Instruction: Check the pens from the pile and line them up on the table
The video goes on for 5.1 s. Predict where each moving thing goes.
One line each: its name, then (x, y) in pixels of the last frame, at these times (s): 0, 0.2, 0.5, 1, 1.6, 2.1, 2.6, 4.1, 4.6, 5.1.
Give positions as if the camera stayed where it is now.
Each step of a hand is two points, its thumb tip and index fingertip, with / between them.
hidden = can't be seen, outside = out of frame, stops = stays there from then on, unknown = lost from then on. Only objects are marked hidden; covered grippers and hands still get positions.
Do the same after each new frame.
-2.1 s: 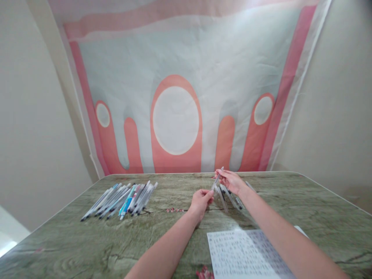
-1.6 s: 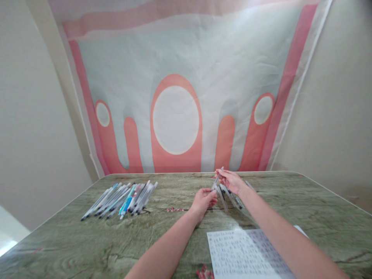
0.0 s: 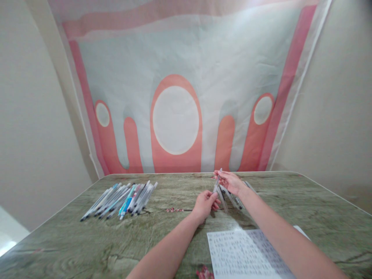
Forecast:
clear gel pen: (216, 184) (216, 184) (216, 183) (217, 183) (217, 183) (221, 180) (226, 178) (229, 178) (227, 185) (216, 192)
black ink refill: hidden hidden hidden hidden hidden hidden (215, 188) (223, 174) (221, 181) (210, 189)
left hand: (217, 193)/(217, 199) (217, 193)/(219, 200) (212, 189)/(219, 196) (214, 192)/(214, 197) (214, 192)/(216, 197) (217, 192)/(217, 194) (211, 195)/(209, 198) (219, 194)/(216, 193) (213, 187)/(213, 191) (213, 194)/(212, 191)
right hand: (219, 173)/(217, 172) (219, 173)/(217, 171) (219, 173)/(217, 171) (219, 173)/(217, 171) (220, 172)/(218, 170) (223, 170)/(221, 169) (235, 166)/(235, 167) (225, 167)/(228, 172) (220, 174)/(224, 178) (211, 184)/(214, 185)

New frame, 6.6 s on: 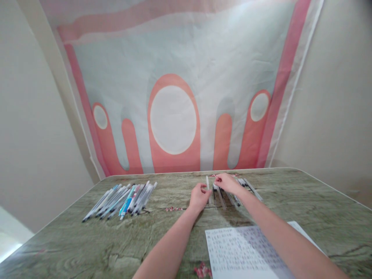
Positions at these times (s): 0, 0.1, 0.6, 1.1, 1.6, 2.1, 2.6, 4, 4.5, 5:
clear gel pen: (208, 188) (209, 189) (211, 193) (212, 195) (210, 196) (207, 200) stops
clear gel pen: hidden hidden hidden hidden hidden (140, 201) hidden (199, 204) stops
left hand: (211, 191)/(207, 187) (211, 192)/(208, 188) (212, 195)/(209, 191) (213, 195)/(211, 193) (210, 192)/(212, 193) (157, 190)/(155, 187) unknown
right hand: (215, 182)/(216, 184) (216, 186)/(217, 188) (215, 189)/(217, 191) (217, 183)/(219, 186) (216, 181)/(218, 184) (214, 182)/(217, 185) (212, 182)/(215, 185) (204, 183)/(205, 189) stops

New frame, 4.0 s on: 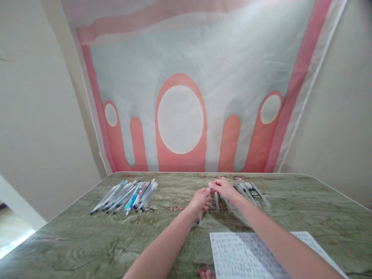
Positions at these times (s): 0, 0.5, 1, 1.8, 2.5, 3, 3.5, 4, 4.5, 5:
right hand: (210, 184)/(211, 190) (210, 186)/(211, 192) (211, 184)/(212, 190) (213, 182)/(213, 183) (214, 187)/(212, 186) (215, 191)/(211, 183) (214, 186)/(211, 182) (209, 184)/(208, 187) (214, 180)/(214, 185) (213, 189)/(213, 191)

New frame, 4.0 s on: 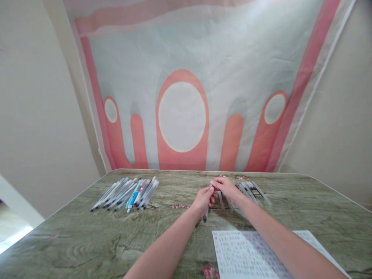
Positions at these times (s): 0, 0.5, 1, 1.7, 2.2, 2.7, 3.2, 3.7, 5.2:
clear gel pen: (208, 203) (210, 205) (206, 203) (205, 200) (197, 187) (201, 180) stops
left hand: (214, 187)/(217, 191) (216, 189)/(220, 194) (210, 187)/(213, 188) (204, 183)/(209, 184) (191, 177)/(194, 175) (204, 182)/(203, 178) (202, 181)/(201, 180) (202, 181)/(201, 180) (201, 181)/(199, 182)
right hand: (212, 182)/(211, 186) (217, 178)/(216, 183) (215, 187)/(215, 190) (215, 186)/(214, 188) (207, 198)/(211, 205) (210, 190)/(215, 196) (210, 186)/(213, 196) (210, 188)/(214, 191) (211, 185)/(212, 192)

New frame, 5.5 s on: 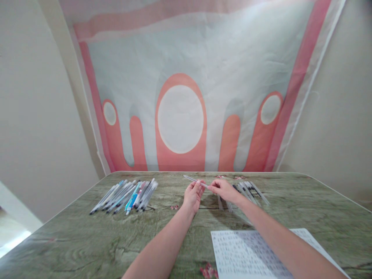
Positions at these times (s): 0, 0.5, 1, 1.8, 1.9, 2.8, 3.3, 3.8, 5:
clear gel pen: (197, 181) (197, 181) (197, 182) (195, 182) (196, 182) (195, 183) (211, 197) (211, 199) (215, 202)
left hand: (199, 182)/(198, 183) (199, 182)/(198, 183) (199, 182)/(197, 183) (198, 182)/(196, 185) (199, 182)/(196, 184) (197, 180)/(197, 185) (212, 196)/(211, 195) (212, 196)/(210, 191) (196, 188)/(197, 185)
right hand: (209, 188)/(212, 191) (208, 187)/(211, 191) (208, 187)/(209, 192) (211, 190)/(209, 192) (210, 191)/(209, 193) (231, 195)/(234, 199) (222, 208)/(222, 208) (218, 186)/(213, 183) (216, 187)/(213, 186)

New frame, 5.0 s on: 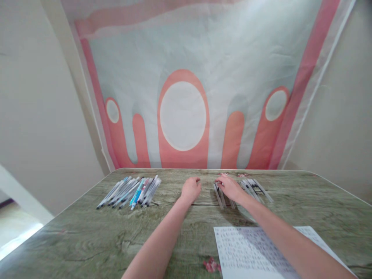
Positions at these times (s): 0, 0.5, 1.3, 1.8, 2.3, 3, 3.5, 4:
clear gel pen: (153, 191) (148, 198) (200, 182) (207, 190) (208, 191) (202, 199) stops
left hand: (199, 185)/(200, 181) (158, 182)/(157, 181) (200, 180)/(200, 181) (210, 185)/(211, 190) (210, 185)/(212, 189) (208, 189)/(208, 186) (206, 187)/(206, 184) (205, 187)/(206, 184)
right hand: (219, 184)/(216, 183) (218, 185)/(215, 184) (213, 182)/(211, 184) (213, 183)/(210, 186) (213, 182)/(211, 186) (211, 178)/(213, 180) (209, 180)/(211, 182) (211, 185)/(209, 181)

